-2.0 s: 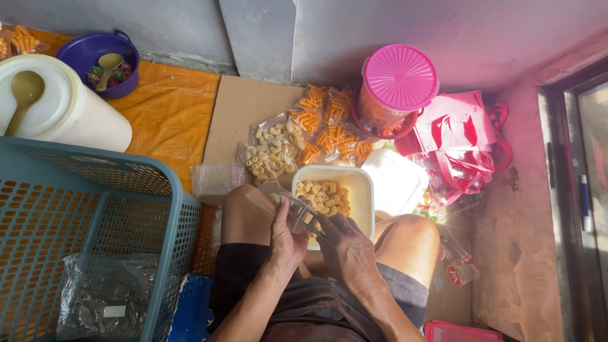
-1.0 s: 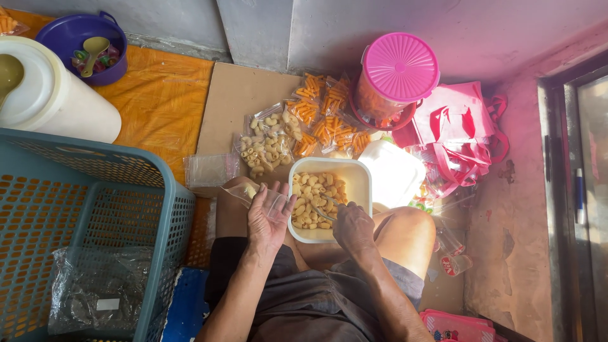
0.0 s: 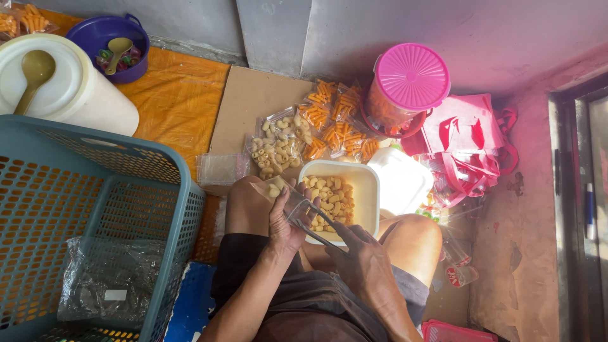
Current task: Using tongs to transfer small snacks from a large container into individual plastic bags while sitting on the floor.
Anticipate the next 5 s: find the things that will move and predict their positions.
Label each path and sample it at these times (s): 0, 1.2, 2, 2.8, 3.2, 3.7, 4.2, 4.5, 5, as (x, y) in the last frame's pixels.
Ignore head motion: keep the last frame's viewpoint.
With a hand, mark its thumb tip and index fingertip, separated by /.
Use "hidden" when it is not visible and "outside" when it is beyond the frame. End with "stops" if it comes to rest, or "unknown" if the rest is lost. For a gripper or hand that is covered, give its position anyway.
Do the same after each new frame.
metal tongs with black handles: (328, 229) (326, 209) (328, 228) (336, 210) (349, 230) (318, 225) (331, 237) (358, 221) (348, 213)
small clear plastic snack bag: (279, 194) (267, 196) (282, 193) (271, 194) (269, 192) (287, 197) (276, 198) (261, 195) (268, 196)
left hand: (289, 189)/(294, 183) (276, 188)/(277, 184) (292, 194)/(295, 179) (286, 188)/(286, 186) (277, 185)/(278, 181) (306, 210)/(316, 188) (283, 195)/(295, 182) (274, 191)/(280, 181) (279, 190)/(287, 183)
right hand: (331, 248)/(332, 223) (346, 219)/(340, 217) (334, 248)/(336, 224) (341, 222)/(342, 214) (359, 249)/(359, 229) (324, 240)/(318, 219) (334, 255)/(336, 229) (368, 236)/(367, 220) (367, 224)/(364, 219)

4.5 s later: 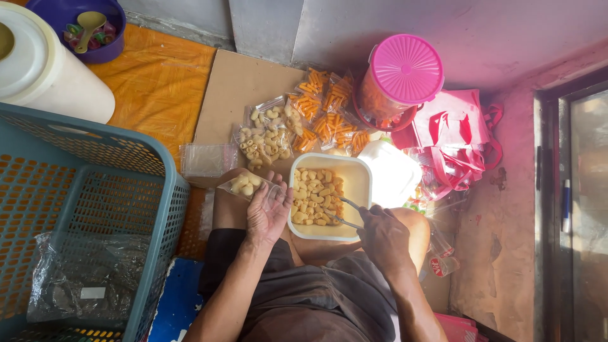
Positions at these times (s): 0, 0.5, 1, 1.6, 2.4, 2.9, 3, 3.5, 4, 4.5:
metal tongs with black handles: (351, 215) (340, 207) (336, 206) (343, 225) (334, 207) (326, 203) (340, 210) (320, 218) (337, 196) (310, 194)
small clear plastic snack bag: (252, 187) (259, 189) (265, 188) (268, 189) (253, 183) (253, 182) (253, 181) (267, 186) (248, 178) (252, 182)
left hand: (266, 184)/(271, 173) (271, 183)/(279, 175) (278, 181)/(283, 174) (286, 184)/(286, 174) (265, 181)/(271, 175) (262, 180)/(268, 172) (263, 179)/(269, 172) (280, 185)/(281, 175) (262, 177)/(262, 167) (264, 180)/(266, 170)
right hand: (361, 230)/(361, 213) (360, 218)/(357, 212) (351, 218)/(352, 214) (355, 244)/(352, 222) (347, 224)/(345, 210) (341, 218)/(338, 209) (350, 229)/(348, 210) (327, 240)/(327, 213) (344, 214)/(345, 195) (321, 207)/(323, 203)

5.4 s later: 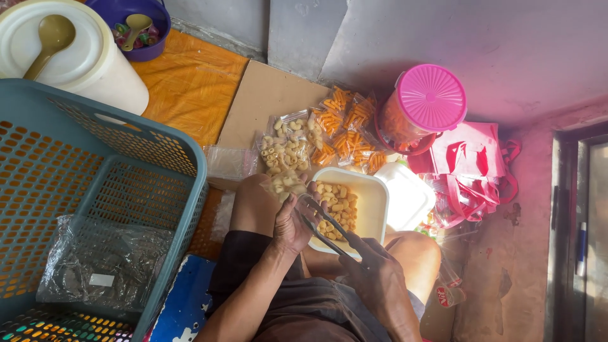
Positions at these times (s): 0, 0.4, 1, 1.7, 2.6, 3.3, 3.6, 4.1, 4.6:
metal tongs with black handles: (334, 235) (334, 235) (330, 223) (348, 227) (347, 217) (366, 230) (349, 229) (340, 225) (337, 224)
small clear plastic snack bag: (290, 189) (291, 191) (281, 190) (292, 191) (285, 191) (288, 189) (305, 191) (300, 190) (300, 190)
left hand: (295, 195)/(305, 178) (301, 201)/(309, 179) (296, 190)/(298, 179) (312, 197)/(307, 179) (302, 188)/(303, 182) (283, 181)/(299, 180) (302, 184)/(319, 181) stops
right hand: (343, 260)/(345, 236) (345, 262)/(346, 235) (349, 235)/(347, 234) (363, 251)/(364, 232) (355, 229)/(357, 223) (378, 247)/(376, 240) (368, 252)/(364, 248) (359, 251)/(355, 233) (355, 249)/(349, 236)

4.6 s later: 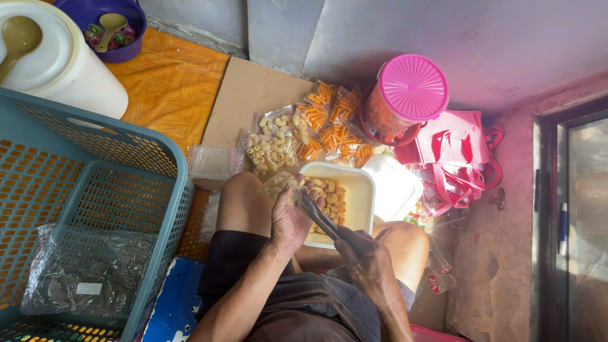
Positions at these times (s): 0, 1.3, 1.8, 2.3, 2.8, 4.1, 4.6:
metal tongs with black handles: (321, 219) (346, 221) (344, 214) (343, 209) stops
small clear plastic snack bag: (284, 187) (276, 181) (293, 193) (301, 206) (326, 255) (342, 250) (348, 259)
left hand: (290, 185)/(301, 177) (285, 180)/(296, 171) (324, 201)/(312, 175) (335, 215)/(334, 196) (315, 229)/(337, 222) (344, 232)/(346, 229) (356, 248)/(347, 227)
right hand: (341, 243)/(334, 231) (352, 239)/(360, 222) (334, 198)/(321, 199) (331, 204)/(327, 211) (340, 231)/(342, 226) (364, 234)/(358, 239) (359, 241)/(356, 247)

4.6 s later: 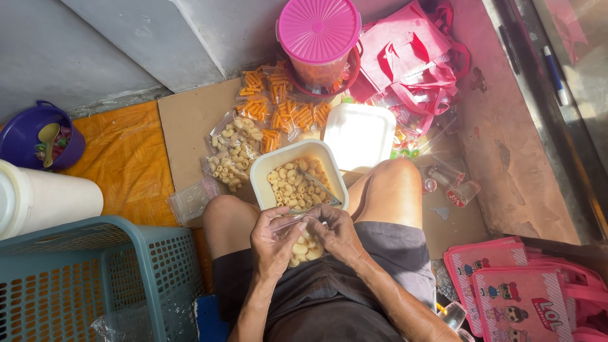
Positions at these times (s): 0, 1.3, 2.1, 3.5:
small clear plastic snack bag: (302, 240) (289, 235) (288, 242) (261, 233)
left hand: (305, 226)/(291, 210) (279, 229)/(272, 225) (272, 222)/(266, 221) (251, 217)/(244, 215)
right hand: (304, 218)/(306, 224) (302, 228)/(305, 230) (303, 220)/(307, 230) (268, 212)/(268, 219)

